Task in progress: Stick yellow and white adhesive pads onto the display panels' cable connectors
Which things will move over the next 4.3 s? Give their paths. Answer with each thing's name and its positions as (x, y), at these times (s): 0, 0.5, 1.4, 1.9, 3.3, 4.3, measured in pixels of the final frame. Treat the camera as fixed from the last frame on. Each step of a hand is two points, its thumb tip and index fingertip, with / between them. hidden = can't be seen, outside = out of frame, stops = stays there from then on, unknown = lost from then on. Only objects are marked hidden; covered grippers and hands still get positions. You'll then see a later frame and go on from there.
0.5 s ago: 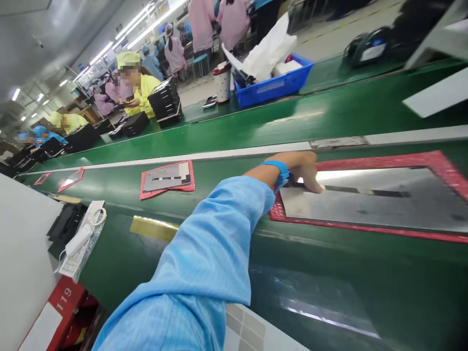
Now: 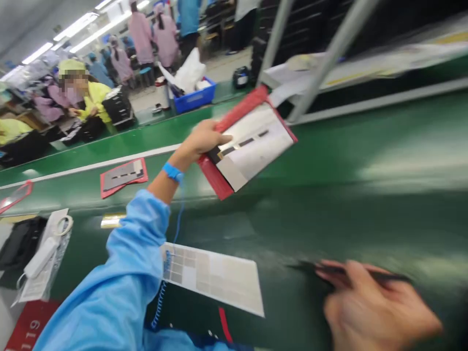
black tweezers: hidden hidden (177, 221) (175, 220) (176, 219) (290, 294)
display panel on pink bubble wrap: (247, 143) (277, 270) (264, 261) stops
yellow adhesive pad: hidden hidden (165, 234) (165, 234) (161, 232) (249, 297)
left hand: (235, 142)/(234, 138) (256, 271)/(252, 268) (166, 247)/(169, 242) (166, 246)/(169, 242) (165, 246)/(169, 240) (231, 303)/(234, 290)

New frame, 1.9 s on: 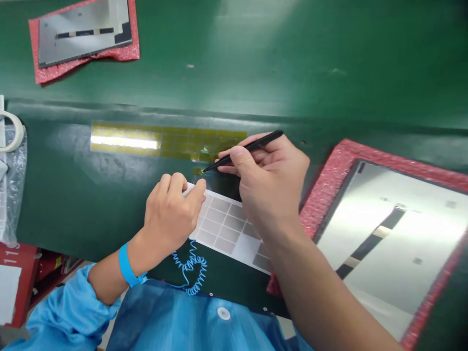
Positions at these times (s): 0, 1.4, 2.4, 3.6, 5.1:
black tweezers: (243, 150) (260, 147) outside outside hidden
yellow adhesive pad: (200, 173) (202, 171) (360, 286) (361, 285) (354, 293)
left hand: (201, 193)/(201, 185) (198, 193)/(200, 181) (309, 280)/(326, 269) (294, 276)/(341, 279) (263, 264)/(262, 241)
right hand: (230, 146)/(238, 150) (249, 136)/(256, 145) (436, 275)/(451, 283) (423, 275)/(463, 288) unknown

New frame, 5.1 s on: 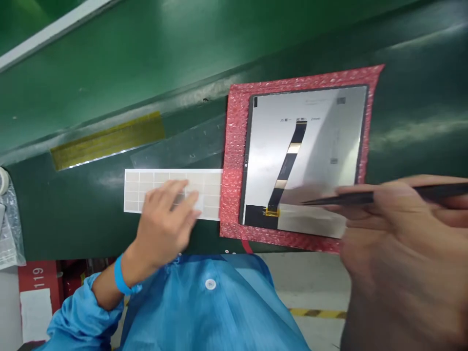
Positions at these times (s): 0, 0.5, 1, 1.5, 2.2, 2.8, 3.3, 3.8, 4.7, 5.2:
black tweezers: hidden (238, 163) (232, 162) (310, 166) (353, 177) (355, 175) (358, 175) (396, 178) (400, 183) (415, 186)
white adhesive pad: hidden (199, 188) (199, 188) (233, 194) (280, 209) (281, 208) (281, 209) (283, 207) stops
left hand: (205, 213)/(204, 197) (192, 201)/(191, 179) (194, 200)/(192, 178) (190, 197)/(189, 177) (255, 218)/(261, 202) (257, 218)/(264, 203) (251, 216)/(270, 201) (257, 219)/(270, 200) (283, 245)/(286, 204) (262, 181)/(235, 155)

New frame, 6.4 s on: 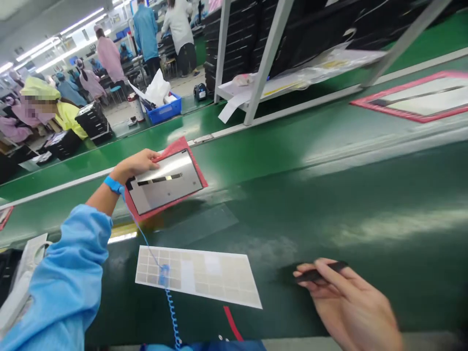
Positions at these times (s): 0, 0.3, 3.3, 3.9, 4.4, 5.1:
black tweezers: (320, 272) (313, 267) hidden (168, 242) (179, 216) (179, 217)
display panel on pink bubble wrap: (165, 182) (152, 176) (109, 203) stops
left hand: (163, 171)/(165, 167) (152, 154)/(148, 156) (195, 302)/(196, 283) (170, 256)/(171, 268) (165, 234)/(168, 229) (167, 234)/(170, 231)
right hand: (311, 261)/(315, 264) (299, 257)/(303, 262) unknown

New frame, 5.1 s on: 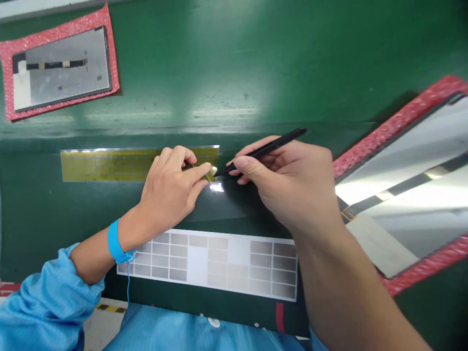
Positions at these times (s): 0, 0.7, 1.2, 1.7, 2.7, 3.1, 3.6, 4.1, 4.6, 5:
black tweezers: (260, 151) (259, 147) (317, 150) outside outside outside outside outside outside outside
display panel on pink bubble wrap: (413, 185) (413, 185) (413, 185) (406, 178) outside stops
yellow adhesive pad: (211, 176) (212, 177) (242, 183) (399, 220) (354, 240) (351, 240) (356, 240) (369, 242) (371, 243) (376, 243)
left hand: (203, 177)/(207, 171) (203, 178)/(209, 171) (189, 170)/(205, 167) (284, 201)/(279, 196) (315, 237)/(336, 225) (322, 237)/(340, 227) (318, 236)/(343, 231) (310, 237)/(349, 234) (309, 237)/(351, 234) (318, 245)/(348, 238)
right hand: (227, 156)/(234, 161) (223, 152)/(233, 160) (278, 146)/(277, 162) outside (406, 220)/(439, 228) (412, 217)/(426, 223) (410, 215)/(425, 225) (413, 219)/(438, 229) (413, 218)/(433, 220) (425, 221)/(449, 225)

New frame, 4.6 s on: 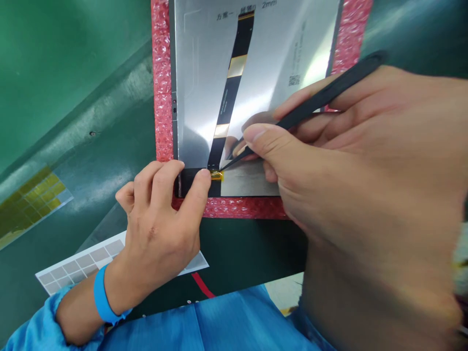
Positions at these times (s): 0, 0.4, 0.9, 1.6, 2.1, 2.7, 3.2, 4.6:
black tweezers: (303, 111) (311, 107) (324, 105) (317, 119) (169, 229) (169, 221) (168, 220) (269, 109)
white adhesive pad: hidden hidden hidden hidden (150, 256) (150, 256) (150, 256) (212, 173)
left hand: (181, 196)/(205, 175) (189, 199)/(208, 179) (208, 205)/(223, 173) (164, 214)/(159, 196) (168, 254)/(149, 231) (169, 255)/(152, 231) (170, 257)/(152, 231) (178, 187)/(186, 170)
right hand: (242, 129)/(250, 124) (252, 127)/(258, 124) (260, 125)/(283, 121) (265, 129)/(296, 126) (153, 239)/(159, 237) (153, 230)/(160, 225) (155, 233)/(159, 227) (228, 127)/(241, 122)

